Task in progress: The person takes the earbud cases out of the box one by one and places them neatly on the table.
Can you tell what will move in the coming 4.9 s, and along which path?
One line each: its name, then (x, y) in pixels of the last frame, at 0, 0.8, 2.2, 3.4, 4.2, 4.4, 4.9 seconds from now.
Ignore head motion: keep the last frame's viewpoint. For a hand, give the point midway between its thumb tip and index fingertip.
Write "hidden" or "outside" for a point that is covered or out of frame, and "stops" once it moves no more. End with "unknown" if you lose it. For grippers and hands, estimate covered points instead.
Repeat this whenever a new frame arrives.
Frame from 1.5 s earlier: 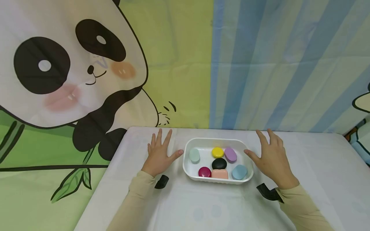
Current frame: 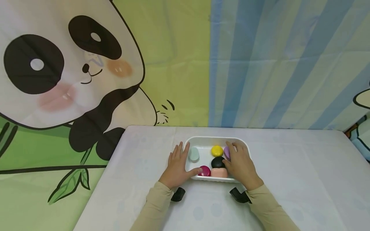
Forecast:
purple earbud case: (227, 153) (227, 153) (241, 141) (257, 144) (257, 149) stops
right hand: (224, 152) (228, 155) (242, 143) (257, 144) (259, 150) (259, 150) (257, 145)

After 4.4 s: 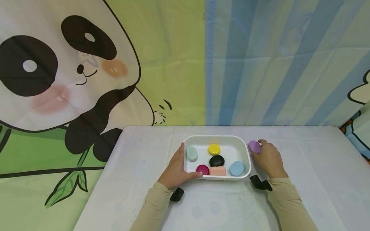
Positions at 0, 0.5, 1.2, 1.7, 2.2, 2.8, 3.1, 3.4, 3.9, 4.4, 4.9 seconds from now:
right hand: (256, 147) (254, 143) (232, 146) (218, 148) (213, 150) stops

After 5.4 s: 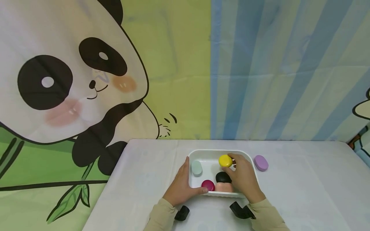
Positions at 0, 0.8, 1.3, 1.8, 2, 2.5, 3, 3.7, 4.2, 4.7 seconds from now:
yellow earbud case: (225, 160) (239, 160) (249, 155) (262, 154) (265, 154) (273, 155) (274, 159) stops
right hand: (224, 162) (238, 162) (249, 158) (262, 156) (265, 156) (274, 157) (275, 160) (277, 160) (268, 155) (250, 156)

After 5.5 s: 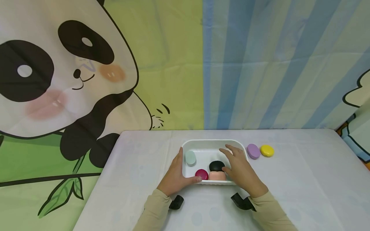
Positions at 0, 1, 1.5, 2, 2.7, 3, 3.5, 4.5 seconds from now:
black earbud case: (217, 166) (217, 166) (217, 166) (216, 165) (220, 160) (224, 156) (232, 152) (253, 147)
right hand: (220, 160) (215, 169) (218, 165) (217, 165) (219, 161) (223, 158) (232, 154) (252, 149)

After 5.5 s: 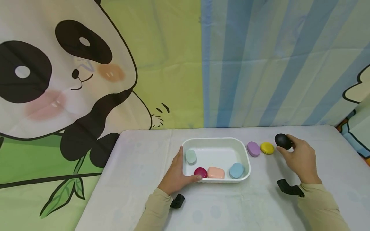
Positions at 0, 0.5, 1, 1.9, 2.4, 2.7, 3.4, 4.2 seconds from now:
right hand: (282, 142) (282, 143) (281, 147) (280, 142) (267, 141) (261, 141) (237, 146) (219, 161)

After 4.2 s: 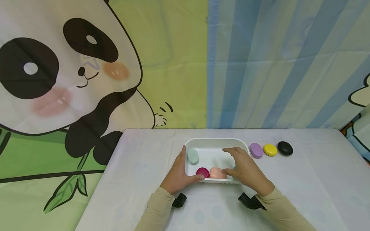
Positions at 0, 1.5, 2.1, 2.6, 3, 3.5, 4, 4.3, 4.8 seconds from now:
peach pink earbud case: (217, 173) (217, 173) (217, 173) (221, 168) (223, 165) (230, 158) (240, 156) (247, 156) (257, 158)
right hand: (222, 161) (217, 173) (217, 173) (222, 169) (224, 165) (231, 160) (241, 158) (248, 159) (258, 160)

